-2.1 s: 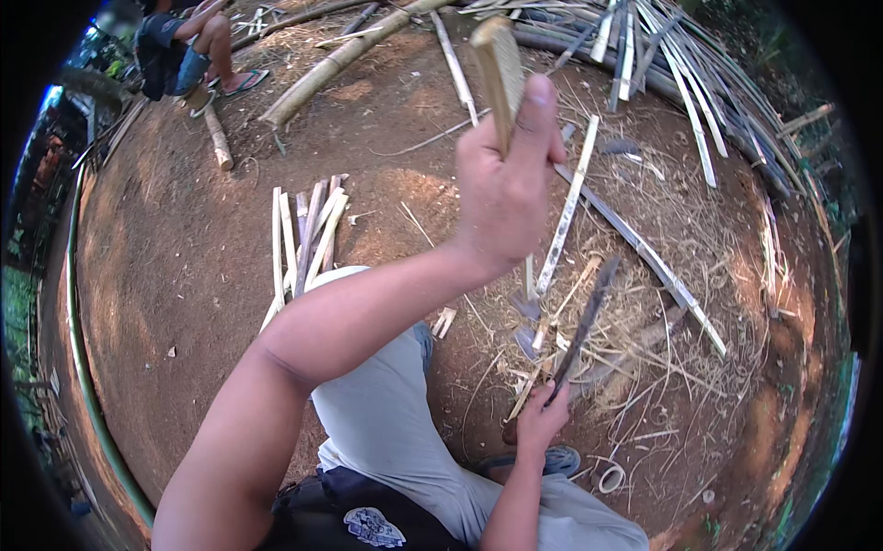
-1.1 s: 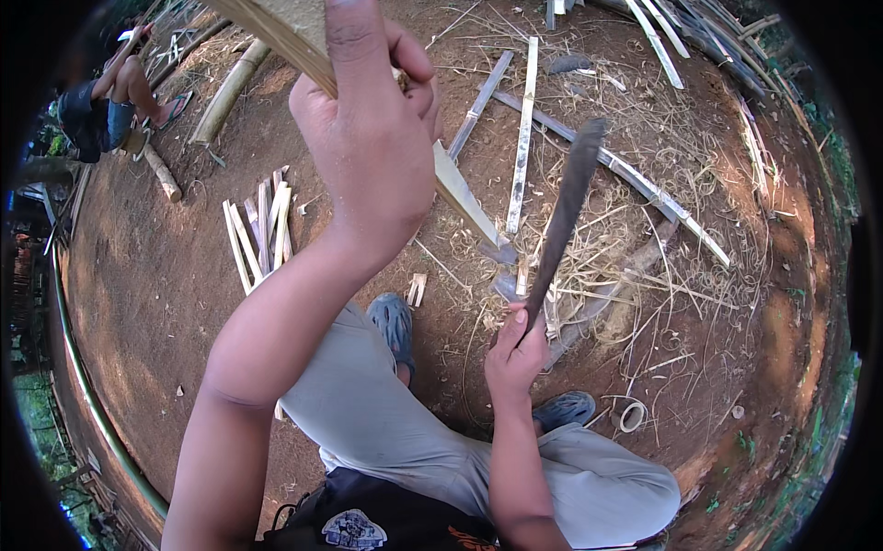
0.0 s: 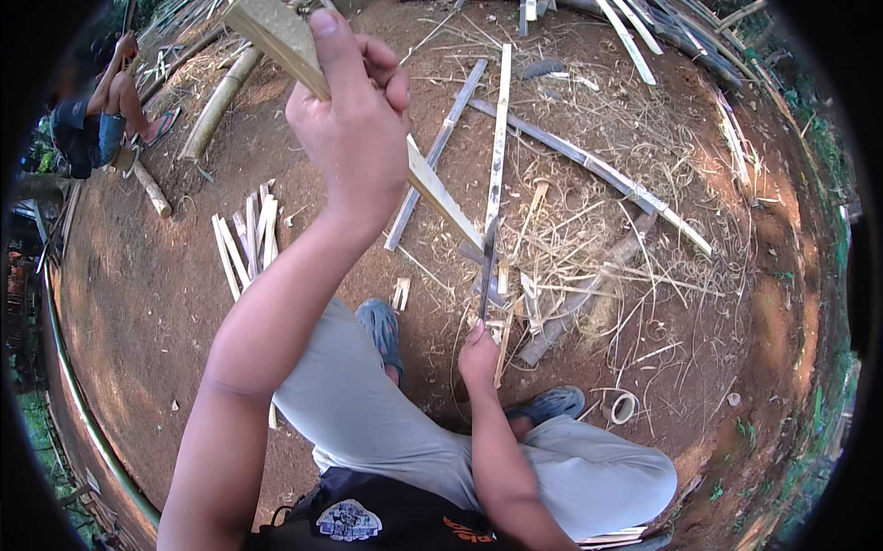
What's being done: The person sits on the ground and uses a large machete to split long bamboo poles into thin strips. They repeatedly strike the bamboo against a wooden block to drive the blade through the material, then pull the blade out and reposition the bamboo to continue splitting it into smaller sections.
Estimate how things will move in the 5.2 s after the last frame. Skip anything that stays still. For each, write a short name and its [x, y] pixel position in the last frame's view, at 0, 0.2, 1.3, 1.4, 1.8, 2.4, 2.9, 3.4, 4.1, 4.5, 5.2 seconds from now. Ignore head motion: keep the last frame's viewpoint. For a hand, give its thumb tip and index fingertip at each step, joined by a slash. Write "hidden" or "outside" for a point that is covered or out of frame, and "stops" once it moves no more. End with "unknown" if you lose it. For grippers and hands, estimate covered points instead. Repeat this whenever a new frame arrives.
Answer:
flat yellowish bamboo slat: [419, 171] [423, 169] [439, 161] [409, 161] [389, 27] [443, 215] [443, 183] [439, 175] [432, 163] [431, 160] [416, 153]
machete: [487, 275] [488, 268] [480, 289] [475, 281] [481, 299] [556, 264] [486, 284] [480, 294] [450, 254] [456, 256] [469, 269]
left hand: [326, 12]/[389, 61] [324, 14]/[400, 63] [343, 2]/[417, 57] [341, 7]/[416, 62] outside/[440, 74] outside/[457, 45] outside/[432, 60] outside/[418, 63] [329, 4]/[398, 54] outside/[374, 59] [321, 12]/[358, 57]
right hand: [479, 320]/[474, 338] [482, 317]/[477, 334] [471, 333]/[471, 337] [469, 335]/[466, 338] [467, 346]/[469, 332] [491, 334]/[497, 330] [477, 334]/[477, 346] [469, 337]/[471, 347] [448, 332]/[452, 337] [450, 334]/[453, 341] [456, 333]/[460, 339]

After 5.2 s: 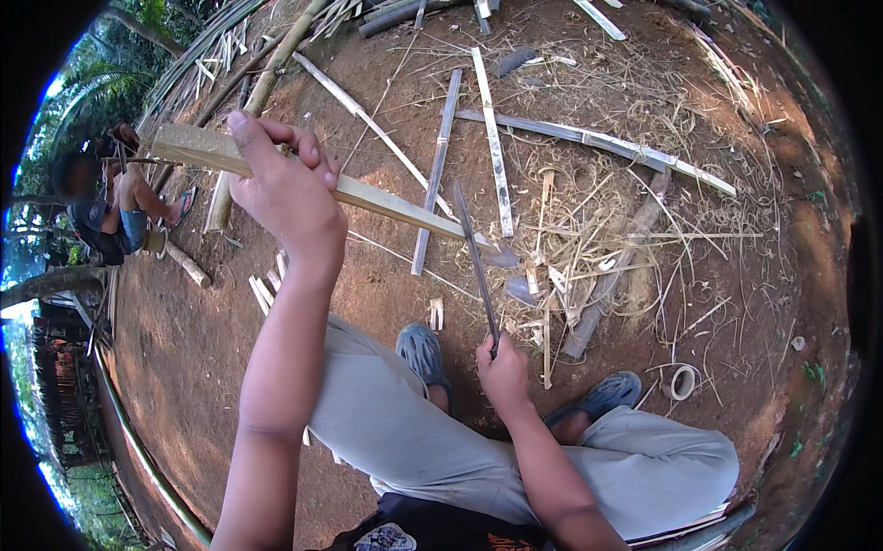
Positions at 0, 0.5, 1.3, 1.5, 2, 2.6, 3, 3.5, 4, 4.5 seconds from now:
flat yellowish bamboo slat: [353, 193] [267, 143] [262, 135] [251, 159] [266, 133] [269, 130] [363, 207] [360, 200] [348, 198] [356, 189]
machete: [480, 278] [484, 285] [486, 291] [487, 280] [502, 294] [489, 282] [477, 269] [496, 285] [477, 282] [504, 292]
left hand: [231, 116]/[279, 134] [249, 108]/[305, 125] [242, 112]/[322, 140] [245, 120]/[319, 147] [258, 102]/[326, 141] [251, 100]/[309, 125] [252, 107]/[296, 135] [251, 104]/[291, 135] [241, 110]/[283, 143] [248, 103]/[285, 135]

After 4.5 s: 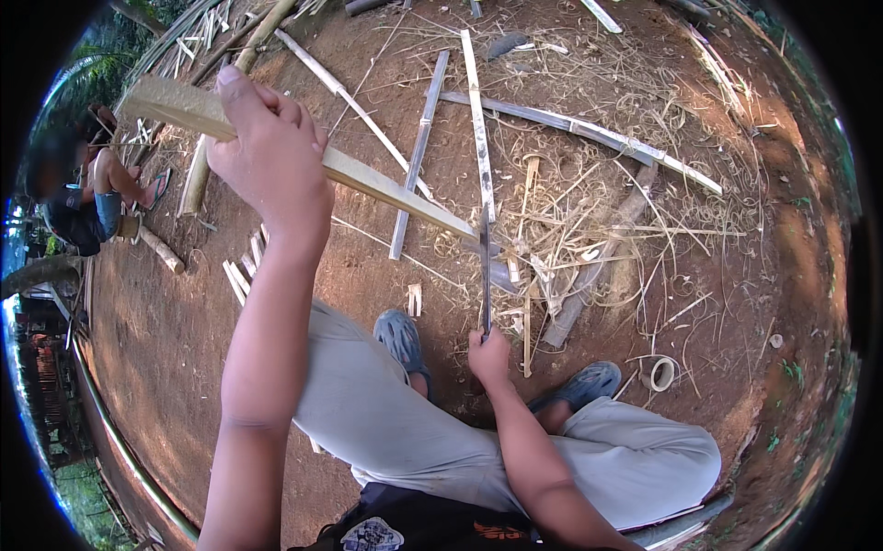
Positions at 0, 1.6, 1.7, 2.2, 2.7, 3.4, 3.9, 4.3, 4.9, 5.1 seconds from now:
flat yellowish bamboo slat: [345, 169] [381, 185] [369, 175] [385, 195] [379, 187] [356, 174] [340, 168] stops
machete: [486, 278] [475, 256] [451, 241] [485, 266] [485, 268] [492, 278] [480, 267] [479, 267] [489, 283] [470, 268]
left hand: [232, 72]/[270, 107] [270, 49]/[334, 104] [266, 60]/[321, 111] [281, 63]/[332, 120] [269, 67]/[313, 119] [249, 66]/[288, 112] [246, 70]/[274, 100] [236, 62]/[269, 90] [231, 63]/[266, 99] [239, 65]/[275, 103]
right hand: [473, 332]/[480, 334] [475, 318]/[480, 327] [466, 326]/[472, 334] [477, 322]/[478, 332] [485, 319]/[489, 329] [489, 325]/[493, 335] [475, 327]/[481, 338] [482, 322]/[487, 328] [487, 321]/[492, 327] [481, 325]/[486, 332]

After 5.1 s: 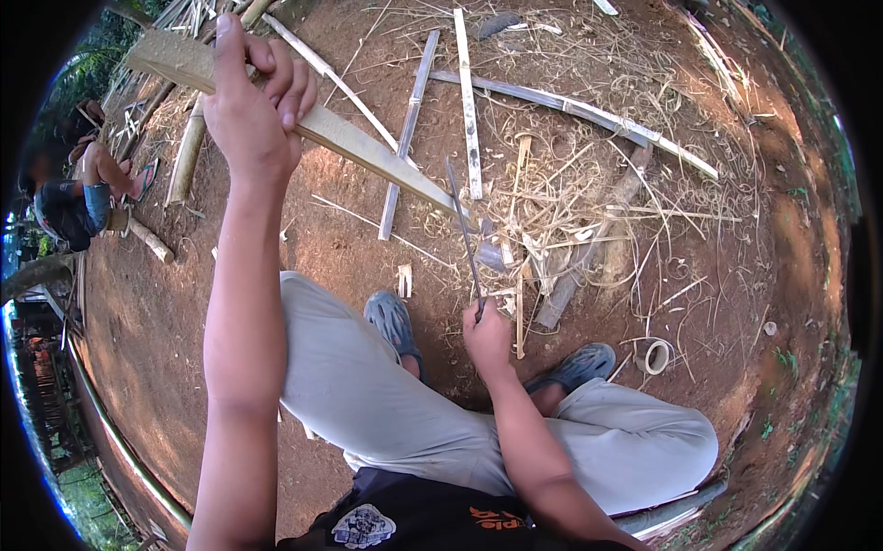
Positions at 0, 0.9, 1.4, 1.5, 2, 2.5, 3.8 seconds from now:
flat yellowish bamboo slat: [328, 129] [318, 136] [318, 138] [313, 133] [301, 151] [300, 139] [477, 195]
machete: [466, 245] [486, 251] [487, 236] [483, 241] [474, 286] stops
left hand: [227, 30]/[264, 68] [224, 45]/[253, 81] [218, 43]/[255, 75] [226, 40]/[264, 73] [198, 54]/[234, 71] [177, 73]/[217, 75] [520, 285]/[478, 184]
right hand: [476, 305]/[481, 312] [486, 304]/[488, 318] [486, 299]/[490, 309] [490, 297]/[495, 309] [492, 299]/[528, 263] [458, 317]/[464, 309] [532, 179]/[482, 138]

